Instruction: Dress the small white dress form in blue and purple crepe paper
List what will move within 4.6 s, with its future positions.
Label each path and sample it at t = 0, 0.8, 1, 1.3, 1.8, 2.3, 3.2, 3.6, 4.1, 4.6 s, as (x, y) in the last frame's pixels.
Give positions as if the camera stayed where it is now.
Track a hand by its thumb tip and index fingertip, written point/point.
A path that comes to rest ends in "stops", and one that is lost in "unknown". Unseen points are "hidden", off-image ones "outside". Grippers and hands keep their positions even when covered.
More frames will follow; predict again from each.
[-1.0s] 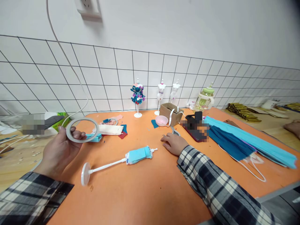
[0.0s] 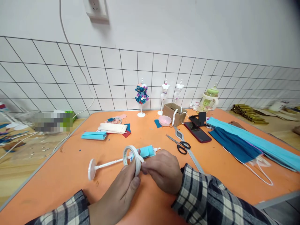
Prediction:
small white dress form wrapped in blue crepe paper: (131, 157) (131, 157) (131, 157) (131, 157) (131, 157) (131, 157) (135, 155) (141, 153) (137, 163) (138, 168)
roll of white double-sided tape: (132, 161) (138, 164) (136, 166) (130, 160) (129, 159) (119, 158) (105, 145) stops
left hand: (138, 178)/(144, 165) (142, 179)/(149, 163) (140, 185)/(147, 166) (138, 170)/(139, 173) (137, 169)/(137, 172) (123, 168)/(128, 167) (121, 157)/(121, 146) (141, 159)/(143, 148) (143, 159)/(142, 146) (143, 172)/(146, 166)
right hand: (146, 166)/(142, 166) (144, 171)/(141, 171) (147, 171)/(145, 175) (147, 169)/(147, 172) (146, 166)/(145, 170) (172, 152)/(172, 156) (153, 157)/(151, 157) (155, 164)/(149, 145) (148, 169)/(148, 142) (148, 174)/(143, 160)

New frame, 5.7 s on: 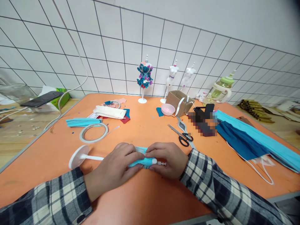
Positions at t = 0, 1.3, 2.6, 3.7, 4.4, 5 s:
small white dress form wrapped in blue crepe paper: (135, 162) (141, 164) (139, 165) stops
left hand: (140, 164)/(145, 160) (141, 169)/(150, 162) (142, 171)/(149, 163) (143, 170)/(149, 165) (144, 170)/(148, 165) (141, 165)/(141, 163)
right hand: (148, 171)/(144, 159) (156, 149)/(145, 159) (157, 157)/(149, 163) (150, 154)/(152, 155) (152, 161)/(149, 164) (147, 179)/(150, 163)

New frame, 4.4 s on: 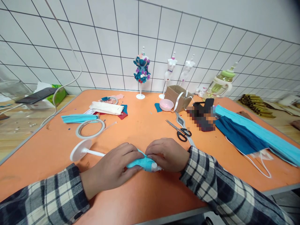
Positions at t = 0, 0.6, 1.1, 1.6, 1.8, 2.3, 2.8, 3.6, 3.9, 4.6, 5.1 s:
small white dress form wrapped in blue crepe paper: (135, 162) (133, 160) (131, 154) (132, 140) (132, 138) (126, 167) (115, 136) (128, 112) (97, 126) (112, 160) (111, 162)
left hand: (140, 165)/(143, 161) (137, 160)/(137, 158) (134, 159)/(135, 149) (128, 147)/(128, 127) (121, 143)/(120, 140) (86, 131)/(122, 132) (117, 114)/(121, 118) (136, 102)/(135, 81) (85, 93)/(119, 81) (123, 141)/(132, 144) (121, 144)/(135, 149)
right hand: (148, 156)/(145, 159) (143, 174)/(147, 158) (144, 157)/(143, 149) (151, 141)/(146, 133) (157, 135)/(151, 133) (149, 163)/(146, 169) (137, 144)/(135, 136) (129, 140)/(127, 136) (148, 119)/(141, 111) (130, 142)/(125, 134) (131, 149)/(132, 138)

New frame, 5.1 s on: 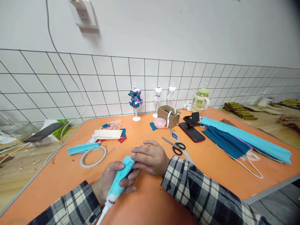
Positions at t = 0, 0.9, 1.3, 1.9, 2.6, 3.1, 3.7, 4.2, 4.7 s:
small white dress form wrapped in blue crepe paper: (117, 184) (127, 156) (132, 157) (128, 154) stops
roll of white double-sided tape: (93, 156) (93, 156) (95, 156) (111, 151) (126, 161) (126, 163) (126, 166) (130, 167) (128, 173)
left hand: (125, 166)/(136, 168) (92, 156)/(90, 155) (105, 158)/(93, 163) (116, 167)/(120, 157) (130, 170)/(132, 153) (136, 175)/(135, 156) (135, 175)/(132, 152) (133, 177)/(138, 167) (132, 174)/(133, 178)
right hand: (133, 169)/(133, 159) (147, 149)/(143, 144) (154, 148)/(152, 146) (153, 146)/(147, 131) (134, 169)/(133, 173) (131, 173)/(130, 168) (134, 171)/(135, 173) (139, 168)/(138, 170) (136, 179)/(129, 169)

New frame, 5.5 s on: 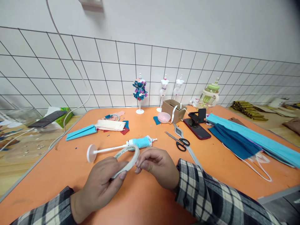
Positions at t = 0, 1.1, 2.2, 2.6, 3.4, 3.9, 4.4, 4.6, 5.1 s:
small white dress form wrapped in blue crepe paper: (132, 144) (125, 161) (132, 166) (132, 167) (141, 168) (143, 169) stops
roll of white double-sided tape: (125, 161) (88, 142) stops
left hand: (124, 172)/(132, 170) (119, 160)/(117, 144) (138, 170)/(136, 162) (140, 170)/(135, 166) (143, 171)/(144, 166) (143, 172)/(145, 169) (142, 172)/(144, 169) (143, 171)/(145, 169) (143, 171)/(146, 166)
right hand: (139, 163)/(136, 169) (147, 155)/(147, 130) (149, 169)/(147, 165) (148, 170)/(145, 164) (150, 159)/(146, 163) (150, 158)/(147, 164) (150, 159)/(147, 164) (150, 158)/(144, 158) (152, 158)/(147, 163)

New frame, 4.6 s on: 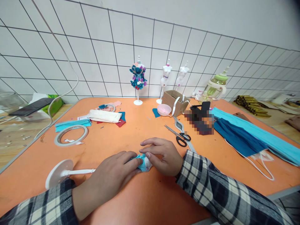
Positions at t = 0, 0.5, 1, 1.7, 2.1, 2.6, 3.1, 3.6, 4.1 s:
right hand: (147, 155)/(140, 154) (150, 156)/(144, 160) (147, 153)/(141, 158) (151, 151)/(138, 157) (149, 151)/(143, 152) (148, 159)/(142, 162) (148, 151)/(140, 157) (148, 152)/(141, 158) (147, 154)/(143, 151)

